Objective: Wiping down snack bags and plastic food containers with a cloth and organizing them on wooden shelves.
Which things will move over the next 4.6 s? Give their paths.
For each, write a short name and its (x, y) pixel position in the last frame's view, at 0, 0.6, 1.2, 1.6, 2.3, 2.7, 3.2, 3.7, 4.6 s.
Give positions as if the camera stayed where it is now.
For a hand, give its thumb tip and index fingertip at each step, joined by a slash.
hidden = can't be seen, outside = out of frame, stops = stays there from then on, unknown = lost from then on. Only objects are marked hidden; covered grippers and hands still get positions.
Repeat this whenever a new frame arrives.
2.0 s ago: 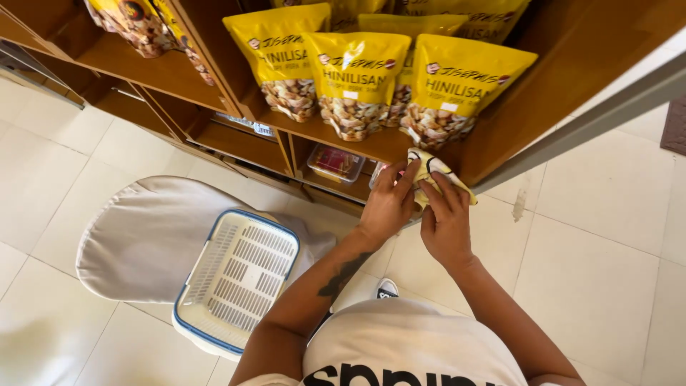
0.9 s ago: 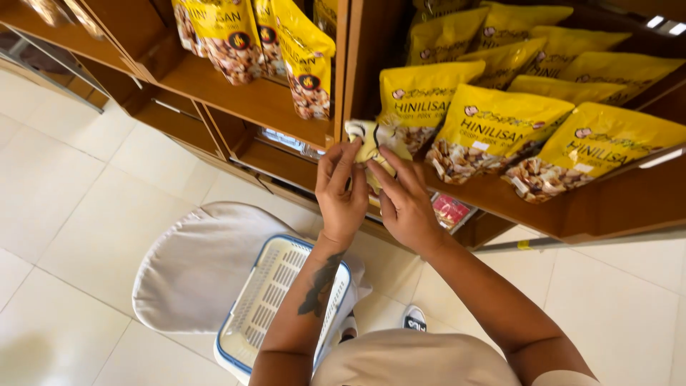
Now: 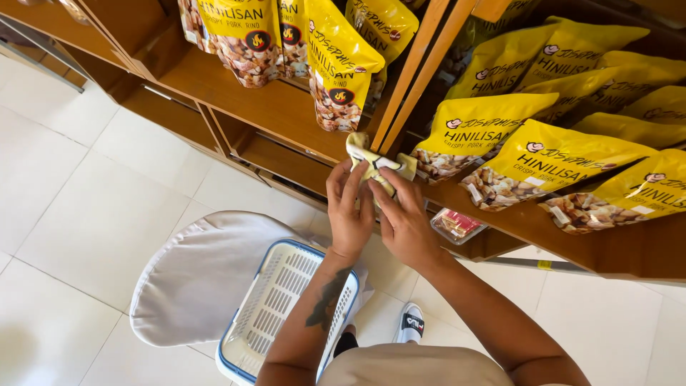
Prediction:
yellow patterned cloth: (377, 166) (392, 141) (548, 68) outside outside outside (645, 294) (515, 254) (368, 177)
left hand: (366, 185)/(366, 164) (377, 154)/(376, 135) (506, 82)/(529, 17) outside outside outside (614, 293)/(643, 282) (497, 262)/(510, 247) (356, 194)/(352, 173)
right hand: (382, 203)/(365, 180) (393, 181)/(379, 156) (545, 141)/(541, 92) outside outside outside (628, 322)/(641, 309) (499, 284)/(505, 266) (374, 214)/(360, 194)

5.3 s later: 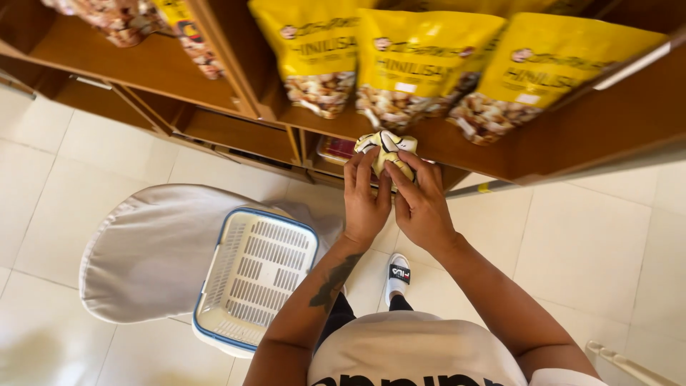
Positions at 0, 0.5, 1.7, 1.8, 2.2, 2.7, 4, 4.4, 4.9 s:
yellow patterned cloth: (387, 152) (538, 173) (420, 168) (379, 163) (397, 175) (462, 175) (307, 220) (334, 213) (416, 191)
left hand: (388, 169)/(380, 148) (528, 186)/(536, 170) (410, 178)/(411, 155) (372, 175)/(366, 152) (349, 183)/(348, 170) (404, 170)/(441, 162) (295, 241)/(310, 236) (322, 220)/(327, 214) (392, 179)/(385, 168)
right hand: (401, 185)/(383, 163) (553, 209)/(549, 185) (417, 201)/(412, 176) (383, 198)/(371, 174) (426, 209)/(409, 186) (476, 202)/(465, 180) (320, 237)/(307, 228) (343, 219)/(336, 209) (417, 189)/(433, 173)

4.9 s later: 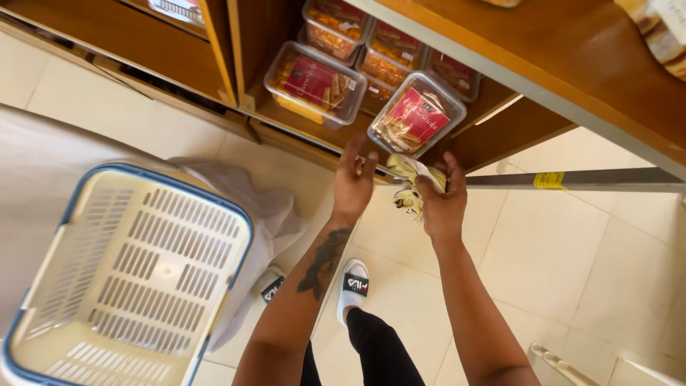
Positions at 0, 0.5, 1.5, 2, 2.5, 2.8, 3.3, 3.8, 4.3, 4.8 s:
yellow patterned cloth: (413, 182) (411, 188) (328, 292) (215, 341) outside (232, 342) outside (161, 383) (132, 359) (118, 346)
clear cheese sticks tub with red label: (417, 116) (420, 130) (319, 301) (310, 318) (259, 320) (272, 330) (215, 315) (135, 322) (123, 310) (159, 326)
left hand: (376, 155)/(365, 133) (391, 147)/(384, 137) (315, 348)/(298, 292) (293, 379)/(272, 325) (201, 378)/(215, 331) outside/(228, 335) (142, 383)/(166, 343) (105, 370)/(95, 355) (79, 350)/(62, 359) (114, 345)/(105, 322)
right hand: (416, 180)/(446, 156) (417, 181)/(439, 149) (346, 332)/(329, 304) (260, 372)/(211, 372) outside (261, 380)/(220, 367) outside/(224, 329) (109, 381)/(116, 334) (93, 358)/(96, 318) (125, 342)/(111, 327)

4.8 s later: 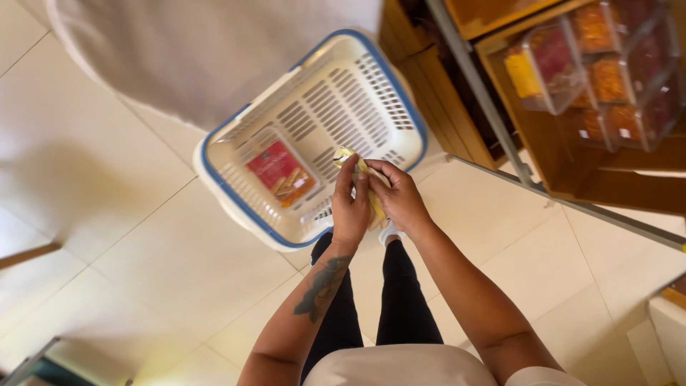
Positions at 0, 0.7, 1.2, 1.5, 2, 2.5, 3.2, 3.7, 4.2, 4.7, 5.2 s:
yellow patterned cloth: (360, 177) (545, 144) (529, 142) (522, 151) (521, 234) (546, 269) (455, 258) (464, 310) (566, 257) (510, 217) (417, 294)
clear cheese sticks tub with red label: (547, 66) (547, 66) (547, 66) (619, 98) (581, 199) (520, 274) (486, 284) (475, 311) (453, 237) (422, 247) (365, 225)
left hand: (363, 175)/(357, 155) (552, 134)/(548, 112) (543, 126)/(534, 108) (533, 120)/(507, 106) (472, 180)/(461, 164) (452, 244)/(437, 220) (436, 276)/(419, 234) (428, 314)/(433, 258) (409, 264)/(411, 235) (393, 279)/(400, 255) (358, 258)/(349, 234)
right hand: (369, 178)/(362, 161) (571, 140)/(564, 134) (555, 119)/(532, 124) (547, 133)/(539, 132) (536, 209)/(535, 196) (569, 262)/(571, 243) (471, 277)/(464, 268) (503, 302)/(481, 314) (535, 287)/(555, 278) (499, 237)/(509, 219) (393, 261)/(400, 232)

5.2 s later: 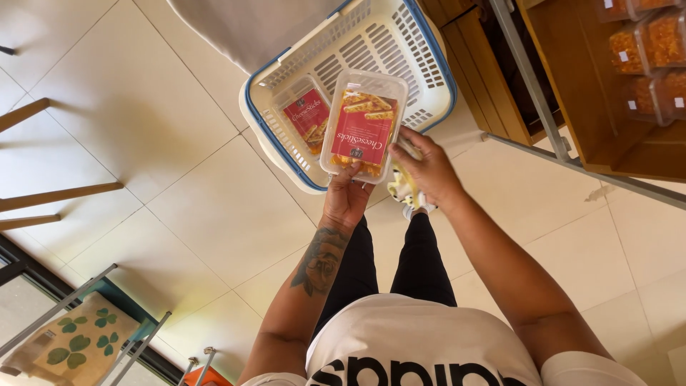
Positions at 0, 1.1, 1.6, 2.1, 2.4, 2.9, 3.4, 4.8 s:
yellow patterned cloth: (407, 187) (356, 155) (357, 153) (372, 160) (414, 156) (519, 153) (545, 149) (583, 150)
clear cheese sticks tub with red label: (363, 125) (319, 114) (314, 112) (295, 130) stops
stack of two cheese sticks tubs: (660, 99) (660, 99) (660, 99) (660, 99) (660, 99) (660, 99) (660, 99) (646, 126)
left hand: (356, 167)/(351, 149) (329, 144)/(321, 137) (319, 138)/(321, 133) (358, 153)/(358, 149) (407, 153)/(404, 146) (515, 153)/(512, 141) (542, 152)/(547, 137) (606, 130)/(605, 122)
right hand: (385, 149)/(395, 126) (346, 135)/(343, 110) (346, 134)/(341, 112) (367, 159)/(366, 142) (411, 159)/(413, 145) (521, 155)/(526, 145) (541, 157)/(549, 150) (599, 143)/(626, 156)

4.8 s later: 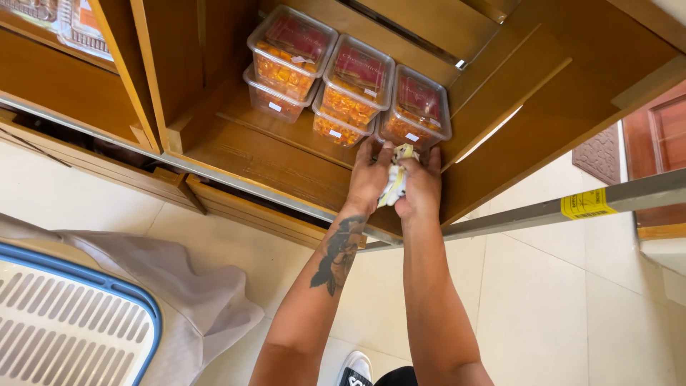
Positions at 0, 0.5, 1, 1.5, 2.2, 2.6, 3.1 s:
yellow patterned cloth: (398, 176) (392, 198) (375, 282) (362, 293) outside outside (10, 349)
stack of two cheese sticks tubs: (416, 110) (408, 132) (382, 199) (358, 210) hidden hidden outside
left hand: (388, 143)/(381, 136) (383, 155)/(373, 155) (360, 228)/(342, 228) (339, 254)/(319, 233) outside/(82, 385) outside (3, 379)/outside
right hand: (401, 159)/(437, 148) (392, 184)/(422, 164) (378, 285)/(403, 249) (385, 266)/(395, 253) outside/(242, 348) outside outside

